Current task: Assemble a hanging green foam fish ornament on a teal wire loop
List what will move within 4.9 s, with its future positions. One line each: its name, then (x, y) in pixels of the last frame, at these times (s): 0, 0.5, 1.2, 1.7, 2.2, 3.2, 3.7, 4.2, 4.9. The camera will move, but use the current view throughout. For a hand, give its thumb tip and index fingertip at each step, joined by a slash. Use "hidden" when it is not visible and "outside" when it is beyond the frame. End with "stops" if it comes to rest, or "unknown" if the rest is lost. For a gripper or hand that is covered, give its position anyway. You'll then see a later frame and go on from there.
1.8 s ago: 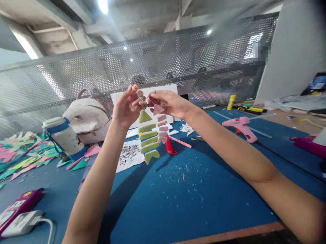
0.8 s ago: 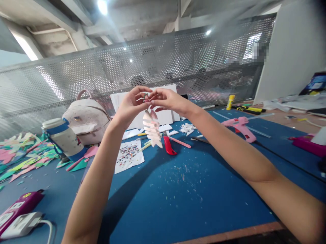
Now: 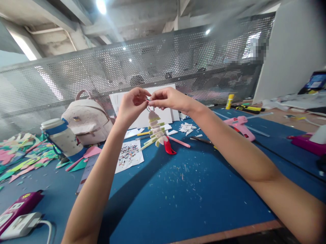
green and pink foam fish ornaments on wire loops: (156, 128) (157, 131) (161, 125) (159, 128) (165, 125) (198, 115) (201, 116) (205, 117) (205, 117)
left hand: (152, 103)/(152, 97) (152, 95)/(151, 99) (141, 101)/(140, 98) (149, 100)/(148, 99) (150, 94)/(154, 95) (146, 98)/(150, 97) (144, 98)/(148, 97) (146, 111)/(147, 111) (164, 138)/(161, 138)
right hand: (148, 104)/(150, 107) (148, 97)/(152, 102) (150, 95)/(153, 99) (149, 97)/(151, 101) (159, 97)/(163, 94) (198, 87)/(199, 85) (200, 94)/(202, 90) (187, 104)/(187, 102) (179, 143)/(178, 140)

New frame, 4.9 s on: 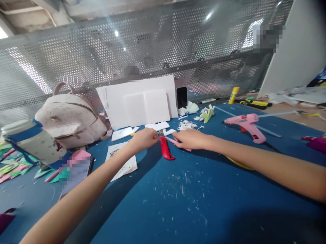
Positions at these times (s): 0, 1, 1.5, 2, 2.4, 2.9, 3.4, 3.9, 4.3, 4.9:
red utility knife: (165, 148) (177, 138) (191, 160) (191, 162) (191, 161) (191, 161) (192, 159) (192, 159) (189, 148) (199, 140)
white foam sheet piece: (157, 126) (157, 126) (157, 126) (157, 126) (157, 126) (157, 126) (157, 121) (156, 116) (153, 111) (160, 171)
yellow pen: hidden (144, 130) (146, 131) (147, 134) (147, 136) (147, 140) stops
left hand: (161, 140)/(157, 139) (147, 126)/(146, 126) (149, 129)/(148, 128) (146, 135)/(144, 136) (153, 141)/(154, 139) (153, 132)/(153, 130) unknown
right hand: (177, 146)/(177, 141) (183, 147)/(176, 137) (197, 170)/(183, 156) (199, 172)/(184, 158) (198, 171)/(184, 156) (198, 170)/(186, 157) (198, 169)/(185, 157) (197, 169)/(185, 158) (201, 152)/(188, 144) (208, 144)/(195, 139)

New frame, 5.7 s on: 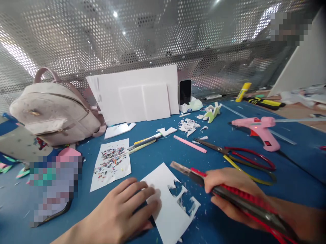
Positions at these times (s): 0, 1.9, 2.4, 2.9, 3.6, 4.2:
red utility knife: (237, 198) hidden hidden (225, 192) (235, 195) (236, 198)
white foam sheet piece: (168, 202) (166, 204) (168, 205) (169, 206) (171, 198) (173, 194)
left hand: (153, 221)/(161, 203) (159, 228)/(165, 200) (159, 227)/(164, 200) outside/(163, 186) (139, 195)/(165, 191) (156, 205)/(172, 189)

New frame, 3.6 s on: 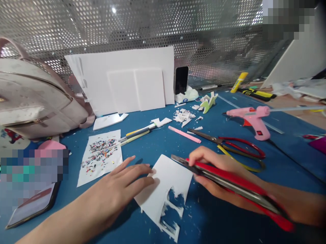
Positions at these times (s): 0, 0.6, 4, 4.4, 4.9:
red utility knife: (232, 185) (231, 187) hidden (215, 198) (215, 198)
white foam sheet piece: (166, 190) (168, 186) (146, 166) (151, 168) (149, 170)
ragged white foam offcut: hidden hidden (164, 172) (174, 178) (174, 185)
left hand: (131, 188)/(159, 183) (150, 197)/(166, 180) (140, 166)/(149, 155) (146, 169)/(153, 158) (145, 173)/(154, 160)
right hand: (199, 174)/(195, 167) (197, 187)/(193, 183) unknown

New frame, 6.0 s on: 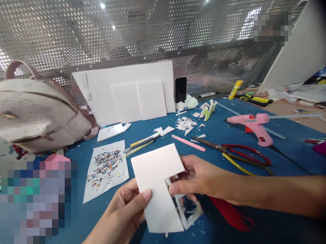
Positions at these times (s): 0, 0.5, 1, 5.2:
red utility knife: (229, 213) (229, 213) (229, 213) (204, 187)
white foam sheet piece: (158, 184) (144, 174) (139, 170) (165, 187)
ragged white foam offcut: (185, 202) (187, 188) (182, 174) hidden
left hand: (156, 187)/(161, 174) (145, 178)/(148, 164) (140, 174)/(139, 157) unknown
right hand: (169, 200)/(160, 183) (170, 175)/(182, 170) (173, 184)/(180, 175) (200, 185)/(192, 193)

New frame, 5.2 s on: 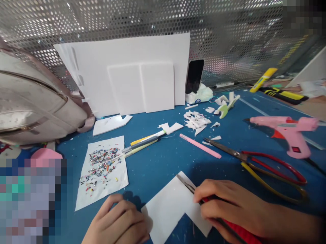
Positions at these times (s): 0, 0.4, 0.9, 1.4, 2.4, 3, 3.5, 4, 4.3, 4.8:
red utility knife: (229, 222) (227, 223) (234, 233) (234, 236) (224, 237) (225, 237) outside outside outside outside
white foam sheet piece: (173, 203) (173, 203) (169, 199) (170, 202) (166, 195) (166, 200) (167, 202) (165, 201) (165, 199) (170, 206)
right hand: (217, 209)/(207, 220) (212, 211)/(203, 219) (209, 213)/(204, 220) (210, 216)/(204, 224) (211, 219)/(204, 231) (210, 221)/(203, 231) (208, 226)/(202, 231) (208, 226)/(202, 232) (210, 228)/(204, 233) (208, 227)/(200, 229)

